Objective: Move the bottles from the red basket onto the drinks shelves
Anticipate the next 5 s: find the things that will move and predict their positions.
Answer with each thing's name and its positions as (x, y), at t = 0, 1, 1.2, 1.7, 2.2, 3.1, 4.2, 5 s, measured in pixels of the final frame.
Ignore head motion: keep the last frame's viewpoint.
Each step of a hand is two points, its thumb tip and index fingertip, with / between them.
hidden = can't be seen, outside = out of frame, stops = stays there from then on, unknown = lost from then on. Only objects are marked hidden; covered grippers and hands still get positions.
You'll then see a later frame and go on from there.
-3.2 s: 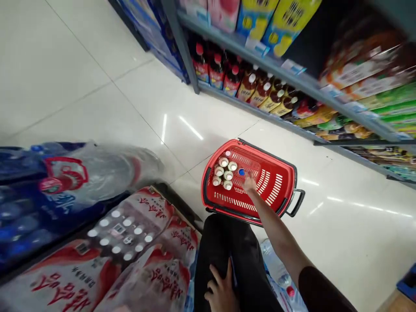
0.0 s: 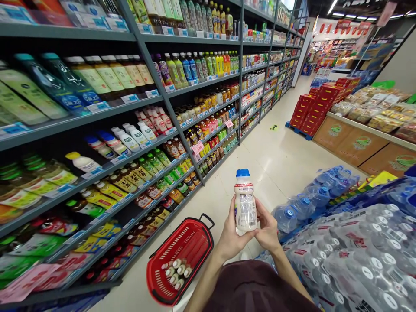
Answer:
white yogurt drink bottle with blue cap: (245, 202) (244, 202) (245, 200) (244, 200) (253, 202) (254, 200) (258, 207) (253, 205)
left hand: (256, 230)/(235, 195) (255, 231)/(235, 196) (252, 228)/(237, 194) (256, 225)/(237, 197) (251, 221)/(247, 203) (251, 221)/(248, 202) (250, 234)/(249, 210) (244, 229)/(246, 209)
right hand: (246, 225)/(253, 199) (244, 228)/(253, 200) (246, 224)/(254, 198) (257, 223)/(250, 195) (258, 204)/(251, 198) (260, 200)/(251, 195) (263, 206)/(253, 198) (259, 201)/(247, 200)

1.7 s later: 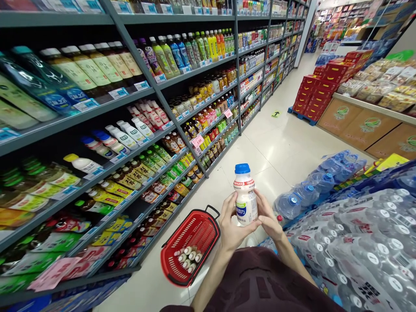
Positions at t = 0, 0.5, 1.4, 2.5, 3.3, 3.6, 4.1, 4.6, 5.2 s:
white yogurt drink bottle with blue cap: (245, 195) (255, 196) (255, 194) (258, 202) (254, 199) (254, 201) (250, 201) (249, 201) (241, 202)
left hand: (258, 220)/(237, 193) (253, 216)/(248, 199) (252, 216)/(249, 197) (252, 229)/(250, 206) (246, 223)/(247, 205) (246, 223)/(247, 205) (245, 222)/(243, 206) (247, 224)/(242, 205) (252, 222)/(234, 199)
right hand: (259, 219)/(251, 190) (260, 199)/(252, 192) (261, 195)/(252, 189) (264, 201)/(254, 193) (260, 195)/(248, 194) (261, 194)/(248, 196) (257, 195)/(246, 194) (257, 196)/(250, 197) (253, 197)/(252, 203)

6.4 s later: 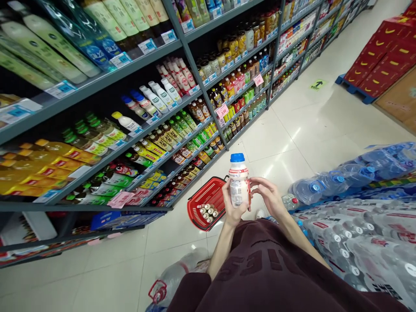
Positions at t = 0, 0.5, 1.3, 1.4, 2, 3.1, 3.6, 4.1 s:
white yogurt drink bottle with blue cap: (239, 181) (239, 186) (245, 188) (246, 187) (246, 185) (128, 118) (123, 107) (133, 112)
left hand: (247, 200)/(233, 178) (239, 205)/(227, 186) (248, 190)/(241, 179) (248, 191)/(241, 178) (249, 186)/(248, 179) (122, 111)/(119, 112) (123, 106)/(119, 102) (131, 104)/(124, 101)
right hand: (257, 185)/(251, 180) (231, 192)/(229, 181) (243, 197)/(240, 191) (244, 196)/(241, 189) (246, 192)/(243, 188) (241, 169)/(245, 171) unknown

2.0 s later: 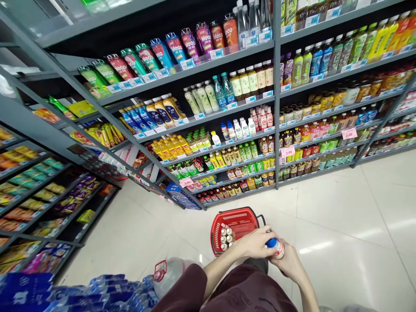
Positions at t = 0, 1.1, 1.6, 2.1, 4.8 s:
white yogurt drink bottle with blue cap: (276, 248) (216, 135) (218, 127) (222, 131) hidden
left hand: (277, 253)/(279, 243) (218, 133)/(216, 133) (221, 129)/(220, 126) (225, 128)/(223, 125) (227, 289)/(227, 290)
right hand: (272, 255)/(271, 248) (280, 223)/(284, 227) unknown

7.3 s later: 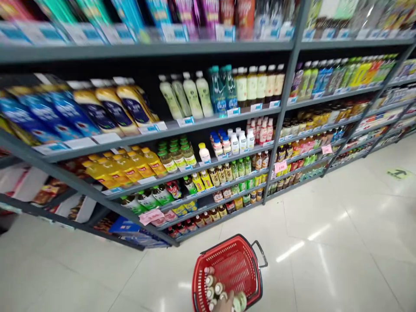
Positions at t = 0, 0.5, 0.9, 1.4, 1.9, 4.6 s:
pale green drink bottle with white cap: (238, 302) outside hidden hidden hidden hidden

